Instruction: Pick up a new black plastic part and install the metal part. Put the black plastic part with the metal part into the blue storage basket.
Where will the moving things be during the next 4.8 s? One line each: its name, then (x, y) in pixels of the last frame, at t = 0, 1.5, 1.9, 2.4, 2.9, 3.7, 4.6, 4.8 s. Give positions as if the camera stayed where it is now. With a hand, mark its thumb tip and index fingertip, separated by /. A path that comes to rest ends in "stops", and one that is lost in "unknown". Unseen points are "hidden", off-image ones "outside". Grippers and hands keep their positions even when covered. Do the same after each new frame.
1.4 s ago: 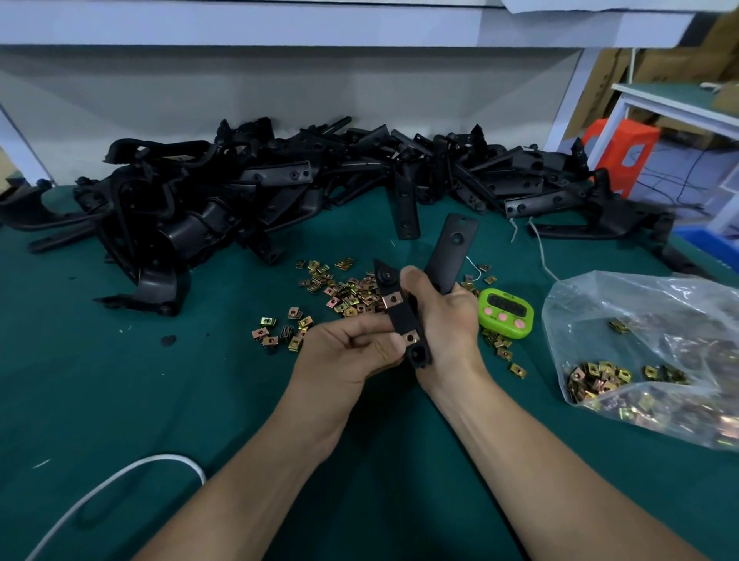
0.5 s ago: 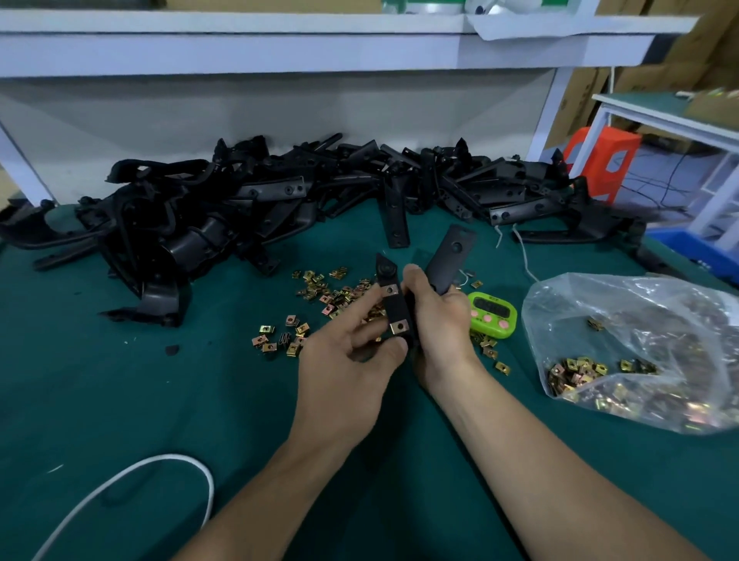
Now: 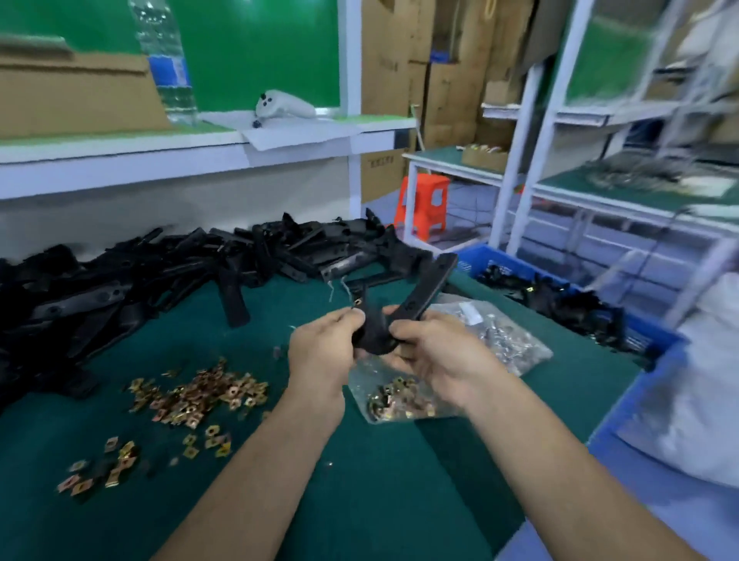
black plastic bracket: (231, 293) (231, 293) (232, 275) (182, 344) (205, 372) (215, 380) (203, 392) (202, 396)
left hand: (360, 318)/(370, 319) (155, 433)/(145, 407) (145, 429)/(150, 420) (156, 407)/(106, 355) (127, 399)/(144, 396) (108, 439)/(127, 421) (164, 419)/(165, 415) (147, 408)/(150, 400)
right hand: (388, 333)/(379, 317) (223, 333)/(256, 303) (242, 309)/(251, 292) (213, 388)/(223, 404) (234, 387)/(234, 383) (235, 392)/(235, 382) (217, 407)/(220, 406) (217, 410)/(215, 405)

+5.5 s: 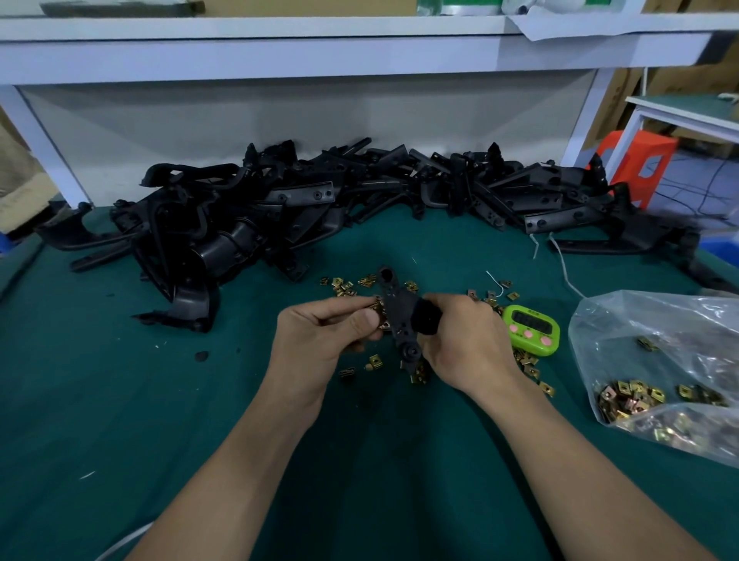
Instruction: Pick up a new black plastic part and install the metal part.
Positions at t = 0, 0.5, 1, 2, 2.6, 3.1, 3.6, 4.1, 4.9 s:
black plastic bracket: (410, 316) (406, 319) (406, 318) (400, 323) (430, 300) (432, 297) (435, 296) (431, 304) (423, 309)
small brass clip nut: (378, 308) (372, 306) (371, 305) (370, 315) (412, 280) (413, 273) (416, 272) (414, 275) (401, 288)
small brass clip nut: hidden hidden hidden hidden hidden hidden (369, 325) (382, 320) (397, 325)
left hand: (380, 314)/(379, 299) (364, 306)/(373, 306) (368, 309)/(372, 298) (367, 320)/(366, 293) (354, 336)/(373, 331) (356, 312)/(370, 330) (368, 330)/(365, 324) (374, 316)/(385, 333) (396, 327)/(400, 321)
right hand: (427, 334)/(411, 309) (431, 339)/(416, 320) (429, 338)/(417, 319) (453, 328)/(433, 326) (459, 325)/(449, 318) (453, 324)/(445, 313) (454, 324)/(450, 317) (441, 326)/(437, 315) (450, 329)/(437, 311)

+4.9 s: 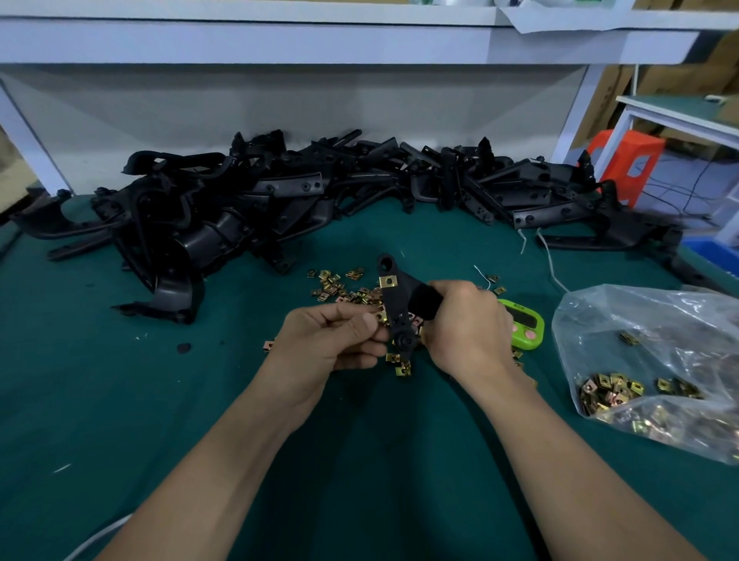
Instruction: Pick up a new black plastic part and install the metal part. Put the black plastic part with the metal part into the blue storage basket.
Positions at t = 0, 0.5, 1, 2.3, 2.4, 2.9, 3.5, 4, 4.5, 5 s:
black plastic bracket: (410, 302) (405, 306) (389, 314) (396, 299) (400, 289) (687, 299) hidden hidden hidden hidden
small brass clip nut: (388, 281) (380, 293) (360, 308) (373, 276) (374, 269) (644, 220) hidden hidden hidden hidden
small brass clip nut: (381, 317) (387, 333) hidden (386, 311) (386, 307) (614, 250) hidden hidden hidden hidden
left hand: (380, 319)/(384, 314) (389, 339)/(388, 340) (389, 339)/(382, 301) (372, 306)/(383, 296) (372, 300)/(379, 284) (600, 242)/(623, 250) outside (440, 255)/(465, 250) (309, 316)/(304, 291) (299, 312)/(315, 304)
right hand: (436, 322)/(424, 304) (448, 318)/(429, 310) (446, 312)/(426, 317) (426, 320)/(423, 309) (439, 314)/(430, 303) (702, 350)/(672, 316) outside (548, 265)/(541, 273) (384, 268)/(404, 224) (268, 212)/(297, 189)

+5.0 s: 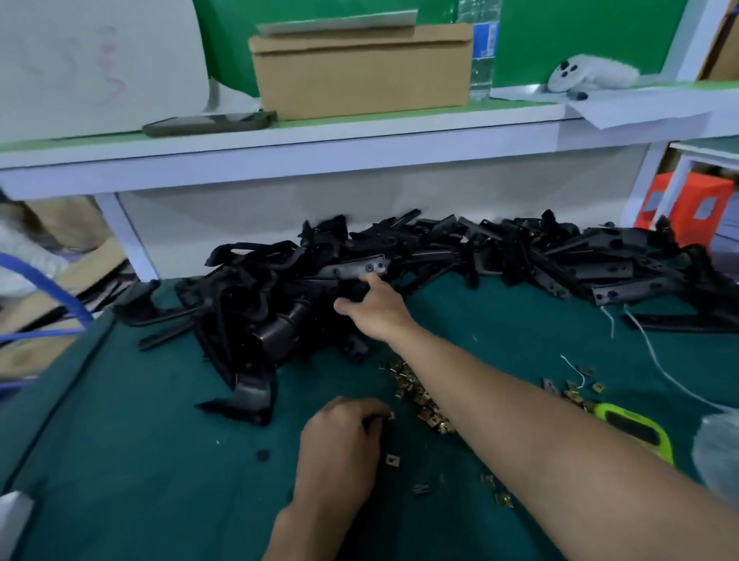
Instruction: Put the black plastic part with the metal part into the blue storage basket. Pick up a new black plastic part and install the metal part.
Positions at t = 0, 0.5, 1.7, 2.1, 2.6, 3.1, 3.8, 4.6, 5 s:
black plastic bracket: hidden (358, 293) (448, 470) (442, 457) (452, 436) stops
small brass clip nut: hidden hidden hidden hidden hidden hidden hidden (401, 407) (412, 417)
left hand: (375, 415)/(392, 405) (372, 415)/(391, 398) (364, 435)/(394, 412) (387, 440)/(394, 437) (389, 411)/(392, 400) (379, 418)/(390, 408) (409, 467)/(421, 460) (393, 402)/(404, 408) (409, 405)/(415, 430)
right hand: (338, 301)/(363, 273) (375, 297)/(376, 288) (473, 446)/(448, 431) (466, 459)/(437, 413) (463, 452)/(445, 405) (454, 452)/(446, 419) (467, 445)/(451, 417) (464, 452)/(451, 418) (463, 450)/(448, 407)

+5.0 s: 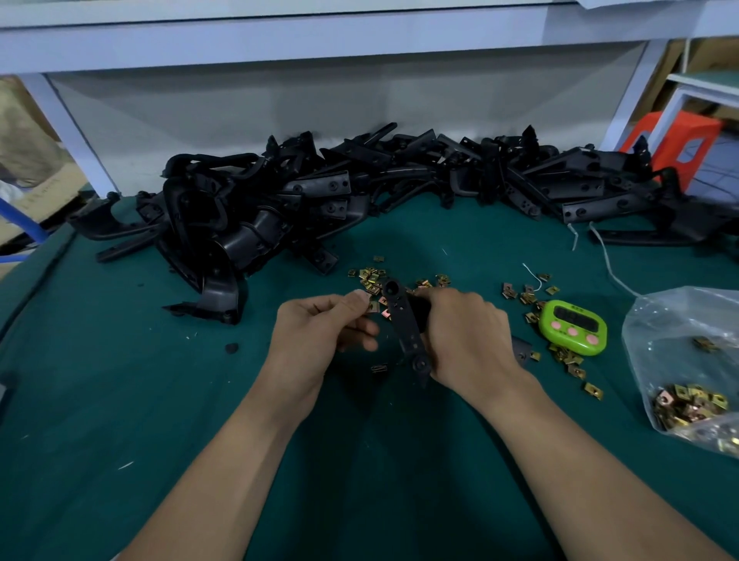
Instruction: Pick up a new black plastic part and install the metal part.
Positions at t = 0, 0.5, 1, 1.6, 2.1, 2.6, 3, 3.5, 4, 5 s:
small brass clip nut: (372, 301) (385, 309) (389, 316) (385, 313) (387, 310) (393, 319) (364, 302) (360, 308) (386, 306) (394, 324)
left hand: (369, 289)/(375, 313) (385, 310)/(384, 301) (385, 313)/(380, 297) (380, 316)/(372, 303) (382, 311)/(378, 297) (390, 319)/(387, 306) (358, 303)/(365, 310) (368, 311)/(372, 326) (382, 306)/(391, 312) (387, 324)/(385, 353)
right hand: (422, 340)/(411, 304) (427, 335)/(418, 306) (438, 322)/(421, 308) (439, 325)/(419, 311) (443, 322)/(426, 311) (445, 319)/(432, 317) (451, 321)/(436, 315) (450, 322)/(429, 311) (447, 321)/(428, 310) (440, 318)/(421, 313)

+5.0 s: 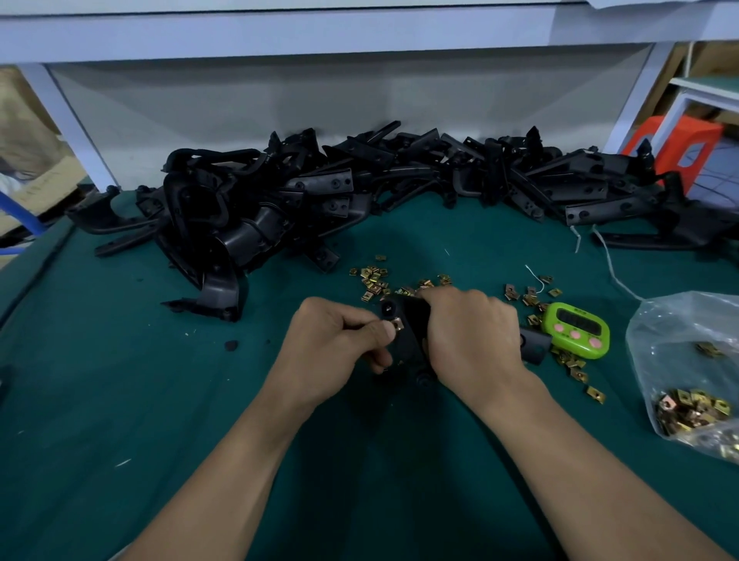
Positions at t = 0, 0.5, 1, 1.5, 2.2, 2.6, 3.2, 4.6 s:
black plastic bracket: (412, 331) (408, 326) (435, 311) (433, 312) (432, 311) (430, 314) (421, 316) (424, 316)
small brass clip nut: (397, 324) (395, 311) (422, 290) (420, 292) (419, 290) (417, 293) (407, 295) (410, 296)
left hand: (389, 324)/(387, 354) (388, 298)/(397, 328) (302, 296)/(312, 278) (336, 324)/(334, 320) (345, 330)/(359, 323) (360, 308)/(353, 255) (388, 328)/(389, 297) (409, 328)/(404, 312)
right hand: (442, 319)/(423, 314) (442, 321)/(421, 308) (451, 327)/(443, 303) (447, 331)/(438, 301) (445, 330)/(438, 302) (445, 337)/(434, 301) (429, 336)/(423, 296) (442, 336)/(429, 300)

